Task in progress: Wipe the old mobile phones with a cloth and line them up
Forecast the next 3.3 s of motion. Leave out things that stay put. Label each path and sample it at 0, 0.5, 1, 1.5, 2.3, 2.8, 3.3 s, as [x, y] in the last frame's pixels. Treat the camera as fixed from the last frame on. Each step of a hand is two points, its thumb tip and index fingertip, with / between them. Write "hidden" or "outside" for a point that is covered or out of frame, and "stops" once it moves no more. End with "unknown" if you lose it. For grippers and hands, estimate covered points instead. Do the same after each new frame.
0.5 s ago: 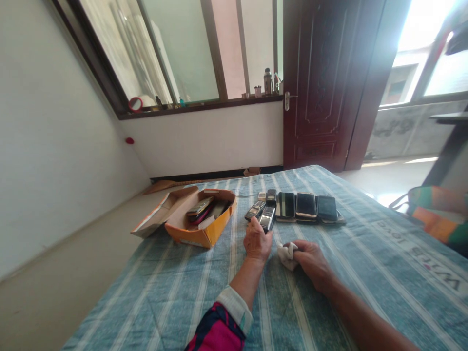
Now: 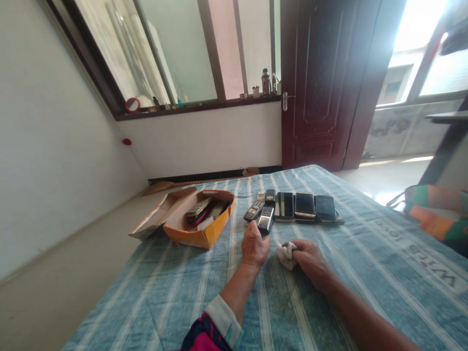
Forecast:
left hand: [265, 237]/[257, 223] [256, 257]/[256, 242] [252, 262]/[254, 249] [252, 263]/[254, 252] [253, 265]/[254, 255] [253, 267]/[254, 258] [254, 270]/[254, 263]

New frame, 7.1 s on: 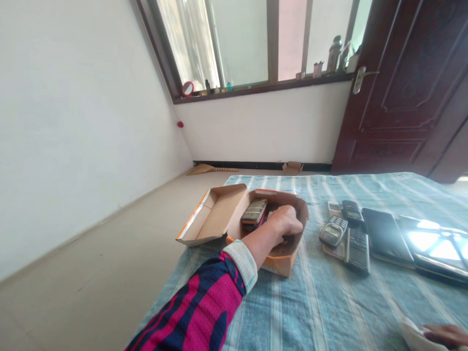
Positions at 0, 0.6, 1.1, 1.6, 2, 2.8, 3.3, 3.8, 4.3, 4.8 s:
white cloth: hidden hidden outside [445, 335] [448, 333] [447, 333] [445, 333] [446, 332] [391, 315] [413, 302]
black keypad phone: hidden [286, 215] [309, 226] [376, 294] [384, 310] [387, 322] [382, 319] [393, 336] [384, 343] [400, 327]
left hand: [294, 233]/[292, 223] [279, 219]/[283, 214] [294, 235]/[304, 224] [359, 301]/[365, 286] [365, 315]/[371, 297] [381, 319]/[371, 301] [377, 342]/[359, 294] outside/[371, 295] [383, 347]/[360, 287] [378, 348]/[369, 297]

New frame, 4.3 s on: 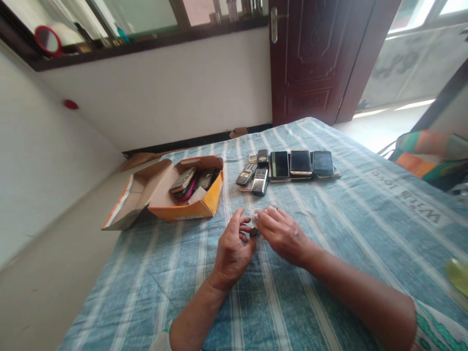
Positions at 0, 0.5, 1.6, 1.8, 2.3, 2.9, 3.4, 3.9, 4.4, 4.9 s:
white cloth: [257, 216] [278, 206] [276, 205] [276, 205] [279, 206] [263, 213] [267, 227] [265, 216] [264, 216] [283, 203]
black keypad phone: [254, 232] [264, 221] [268, 211] [266, 211] [263, 212] [255, 220] [245, 232] [246, 234] [249, 230] [250, 229]
left hand: [254, 235]/[244, 210] [253, 236]/[249, 213] [268, 211]/[267, 218] [267, 211]/[267, 214] [266, 205]/[265, 201] [257, 216]/[258, 215] [237, 236]/[234, 238] [241, 238]/[236, 245] [245, 232]/[237, 245] [241, 233]/[239, 236]
right hand: [261, 227]/[254, 226] [284, 207]/[272, 208] [280, 207]/[269, 208] [280, 208]/[269, 208] [277, 206]/[270, 201] [271, 219]/[257, 218] [272, 226]/[264, 233] [274, 220]/[260, 216] [268, 222]/[262, 224] [286, 205]/[277, 201]

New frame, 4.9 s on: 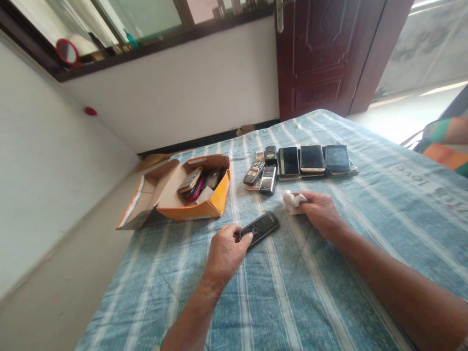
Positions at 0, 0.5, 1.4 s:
white cloth: [293, 202] [293, 201] [280, 213]
left hand: [249, 234]/[247, 236] [254, 245]/[252, 239] [261, 242]/[256, 243]
right hand: [296, 204]/[287, 199] [293, 201]/[291, 189] [288, 216]/[281, 222]

